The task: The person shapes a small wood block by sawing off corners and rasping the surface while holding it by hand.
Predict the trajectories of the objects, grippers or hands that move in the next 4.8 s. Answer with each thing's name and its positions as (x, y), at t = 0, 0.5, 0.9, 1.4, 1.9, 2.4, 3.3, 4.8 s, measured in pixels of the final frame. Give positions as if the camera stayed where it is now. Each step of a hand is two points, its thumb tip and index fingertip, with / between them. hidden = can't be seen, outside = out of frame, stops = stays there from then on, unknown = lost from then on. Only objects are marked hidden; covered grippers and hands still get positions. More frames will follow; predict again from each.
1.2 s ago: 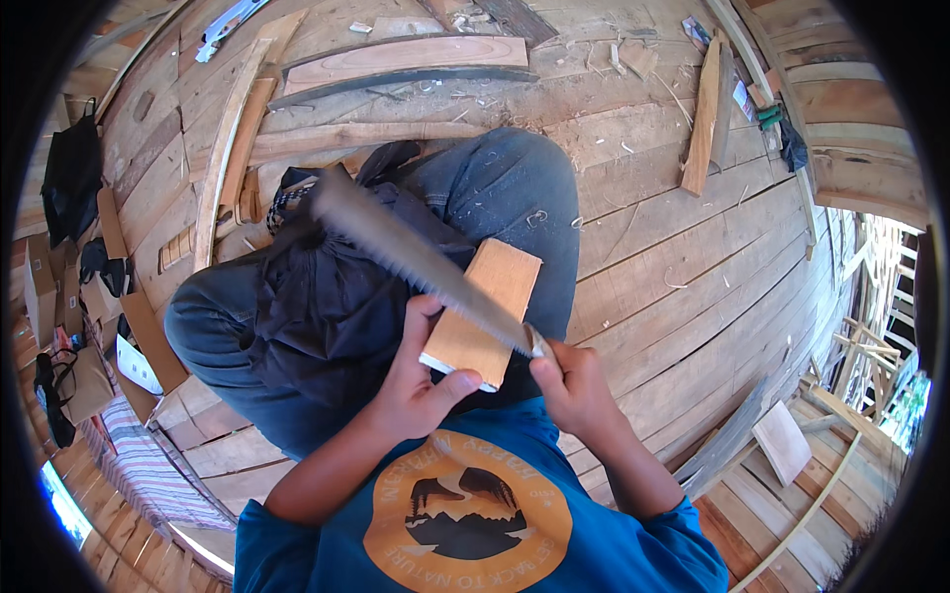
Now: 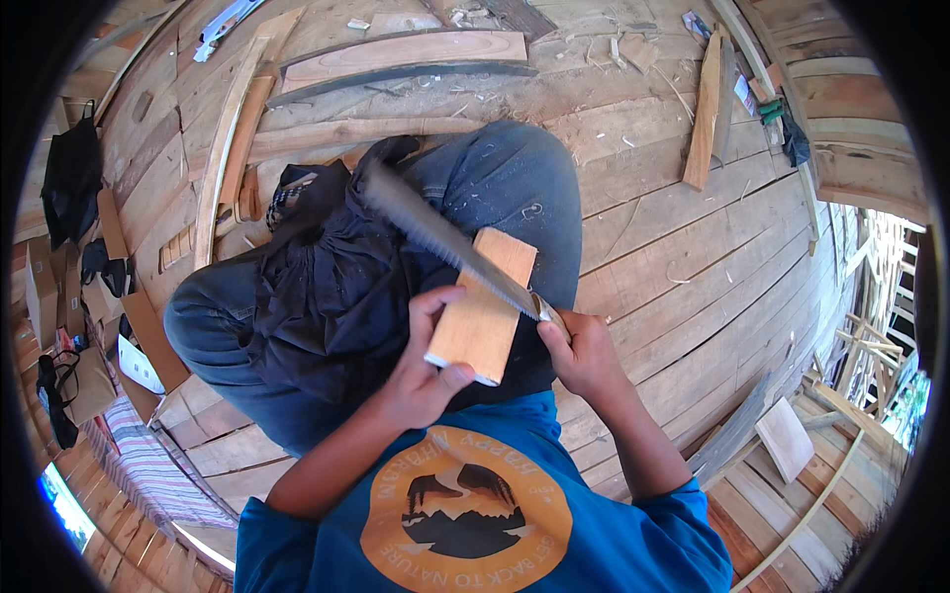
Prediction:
small wood block: (482, 307) (472, 304) (473, 302) (466, 297) (475, 308) stops
hand saw: (465, 255) (481, 231) (436, 267) (439, 252) (487, 225) (419, 262) (394, 321) (470, 236)
left hand: (456, 361)/(450, 283) (442, 356)/(446, 280) (434, 345)/(437, 272) (415, 334)/(436, 268) (431, 346)/(444, 273) (411, 319)/(439, 266) (435, 331)/(443, 266) (426, 329)/(448, 273)
right hand: (527, 337)/(551, 347) (540, 326)/(565, 341) (532, 330)/(556, 347) (523, 336)/(543, 350) (542, 307)/(555, 329) (522, 343)/(543, 357) (508, 378)/(535, 379) (527, 340)/(539, 356)

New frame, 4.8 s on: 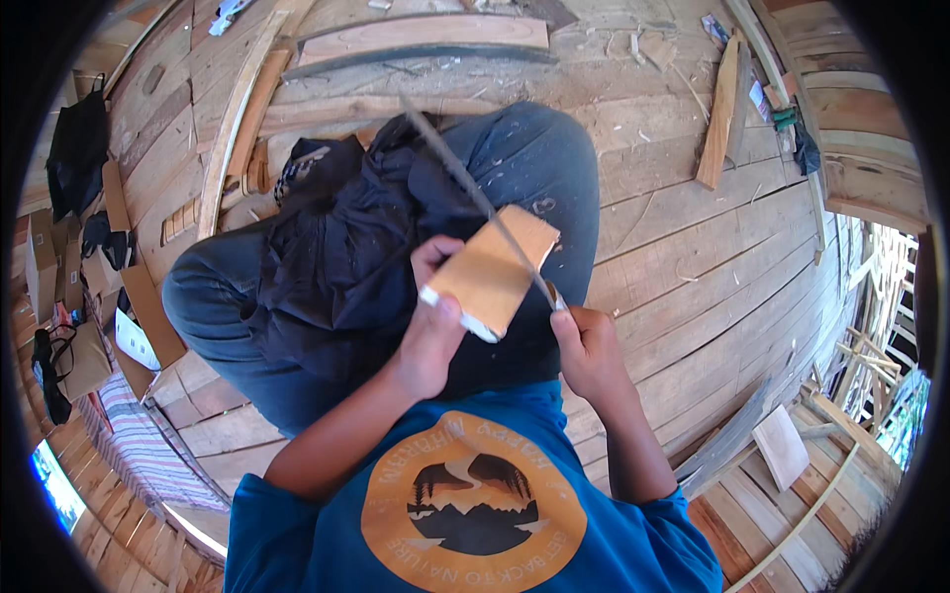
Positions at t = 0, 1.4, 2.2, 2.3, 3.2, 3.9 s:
small wood block: (491, 273) (489, 266) (487, 279) (486, 281) (479, 276) (401, 159)
hand saw: (487, 211) (502, 197) (491, 214) (468, 221) (564, 169) (548, 197)
left hand: (442, 297)/(465, 244) (436, 283)/(464, 233) (439, 306)/(464, 245) (434, 304)/(462, 244) (413, 292)/(461, 237) (317, 210)/(348, 141)
right hand: (542, 319)/(552, 339) (561, 287)/(581, 317) (554, 305)/(568, 329) (549, 307)/(565, 329) (592, 262)/(592, 303) (562, 223)/(549, 278)

